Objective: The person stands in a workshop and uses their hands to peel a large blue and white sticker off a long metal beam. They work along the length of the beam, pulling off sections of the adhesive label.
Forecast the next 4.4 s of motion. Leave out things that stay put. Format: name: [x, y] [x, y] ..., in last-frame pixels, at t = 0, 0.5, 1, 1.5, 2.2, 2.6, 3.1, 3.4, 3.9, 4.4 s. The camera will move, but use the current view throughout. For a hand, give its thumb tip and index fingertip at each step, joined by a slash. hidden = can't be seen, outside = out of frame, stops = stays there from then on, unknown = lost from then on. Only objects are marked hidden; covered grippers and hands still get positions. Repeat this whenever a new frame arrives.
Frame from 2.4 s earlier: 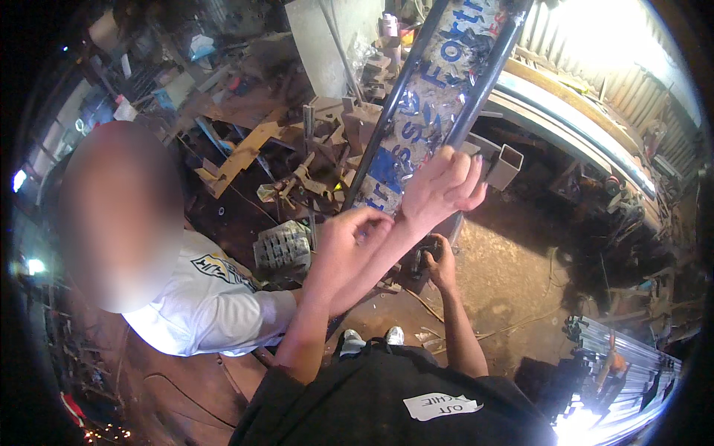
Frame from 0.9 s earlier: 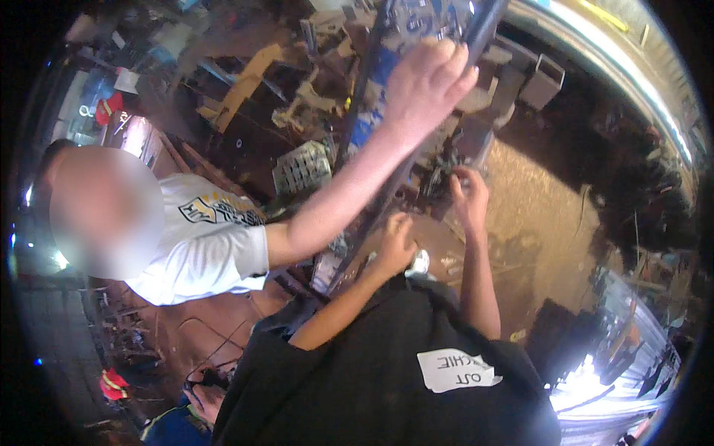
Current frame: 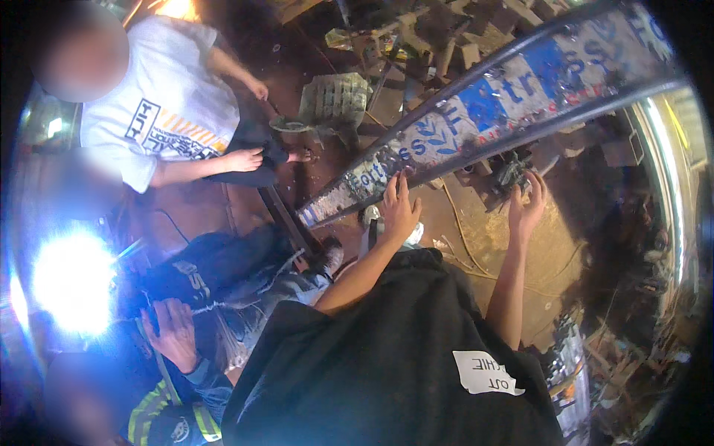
blue and white sticker: [446, 125] [446, 125] [427, 148] [433, 146] [435, 149] [429, 146] [428, 147] [430, 147] [424, 147] [424, 147]
left hand: [417, 200]/[401, 173] [426, 205]/[417, 175] [397, 185]/[389, 183] [398, 185]/[389, 183] [399, 183]/[393, 180] [393, 184]/[388, 175] [395, 183]/[387, 173] [400, 182]/[394, 171] [394, 181]/[390, 173] [399, 175]/[391, 169]
right hand: [517, 186]/[527, 173] [502, 187]/[506, 175] [437, 224]/[438, 221] [450, 244]/[450, 243] [461, 253]/[462, 252] [460, 256]/[459, 254] [461, 261]/[460, 259] [463, 265]/[463, 264] [463, 273]/[462, 271] [461, 274]/[462, 273]

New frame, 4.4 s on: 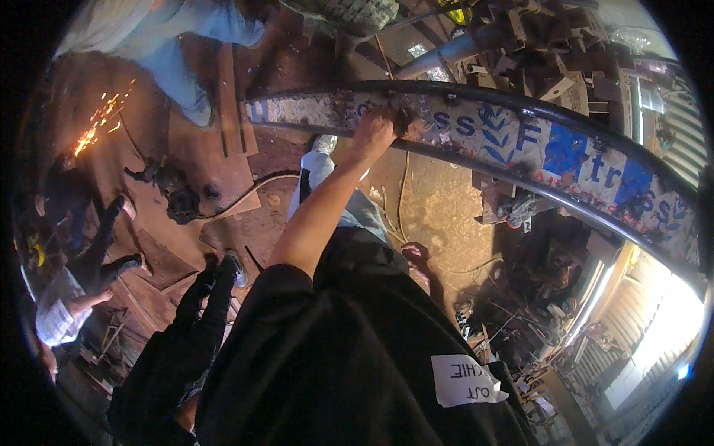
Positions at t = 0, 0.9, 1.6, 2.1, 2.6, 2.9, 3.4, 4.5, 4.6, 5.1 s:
left hand: [397, 128]/[393, 117] [406, 125]/[400, 120] [405, 123]/[402, 115] [405, 119]/[398, 114] [404, 122]/[396, 115] [404, 118]/[396, 119] [398, 118]/[394, 115] [392, 114]/[390, 102] [396, 115]/[397, 104] [399, 113]/[403, 105]
right hand: [401, 251]/[401, 249] [361, 278]/[361, 279] [356, 285]/[356, 283] stops

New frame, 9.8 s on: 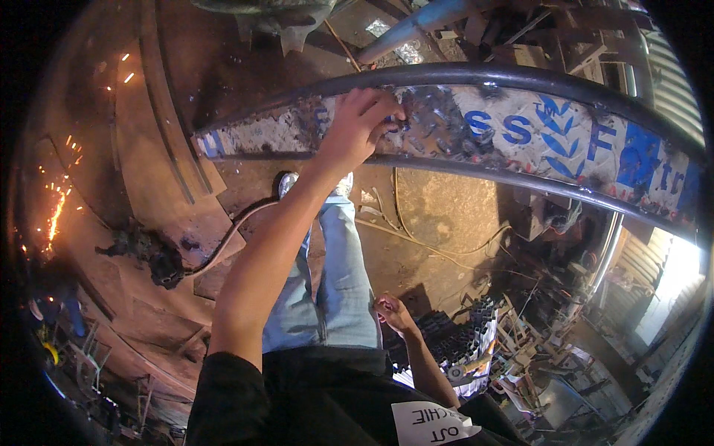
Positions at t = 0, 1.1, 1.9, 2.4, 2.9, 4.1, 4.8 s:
left hand: [388, 126]/[401, 112] [385, 131]/[410, 126] [382, 127]/[403, 117] [380, 123]/[393, 113] [382, 130]/[398, 115] [391, 142]/[400, 133] [388, 150]/[396, 141]

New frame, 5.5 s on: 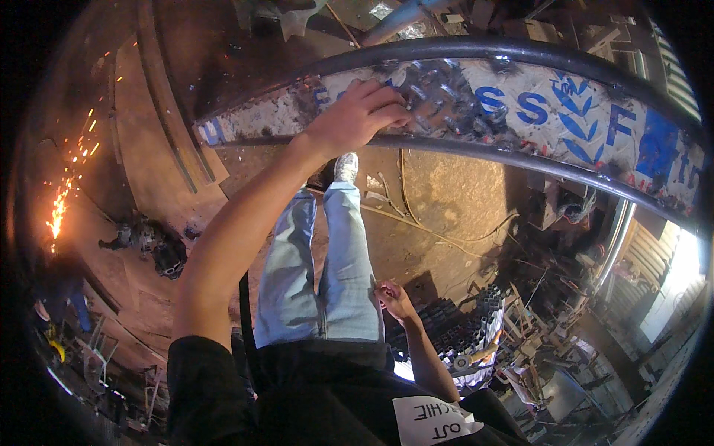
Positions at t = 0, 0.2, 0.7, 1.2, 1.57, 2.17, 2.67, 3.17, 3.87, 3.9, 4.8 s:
left hand: [392, 127]/[405, 117] [392, 132]/[404, 122] [399, 129]/[403, 120] [394, 138]/[403, 126] [402, 130]/[405, 123] [403, 132]/[406, 125] [399, 135]/[401, 128] [395, 128]/[400, 123] [385, 131]/[401, 121] [383, 130]/[399, 122] [376, 123]/[389, 119]

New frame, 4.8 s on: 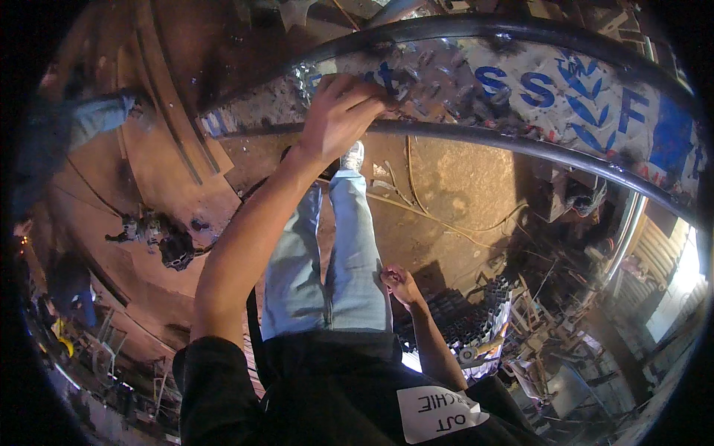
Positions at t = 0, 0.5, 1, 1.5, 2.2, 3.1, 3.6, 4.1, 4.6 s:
blue and white sticker: [474, 80] [475, 82] [474, 82] [473, 81] [470, 82] [461, 87] [461, 87] stops
left hand: [374, 109]/[387, 104] [390, 118]/[387, 107] [396, 120]/[391, 110] [393, 122]/[385, 111] [393, 138]/[383, 125] [401, 131]/[390, 125] [399, 129]/[393, 122] stops
right hand: [381, 276]/[382, 274] [380, 274]/[379, 272] [378, 274]/[378, 271] [379, 268]/[379, 267] [388, 265]/[387, 263] [409, 249]/[410, 245] [415, 243]/[416, 240] [416, 235]/[416, 233] [417, 235]/[418, 234]

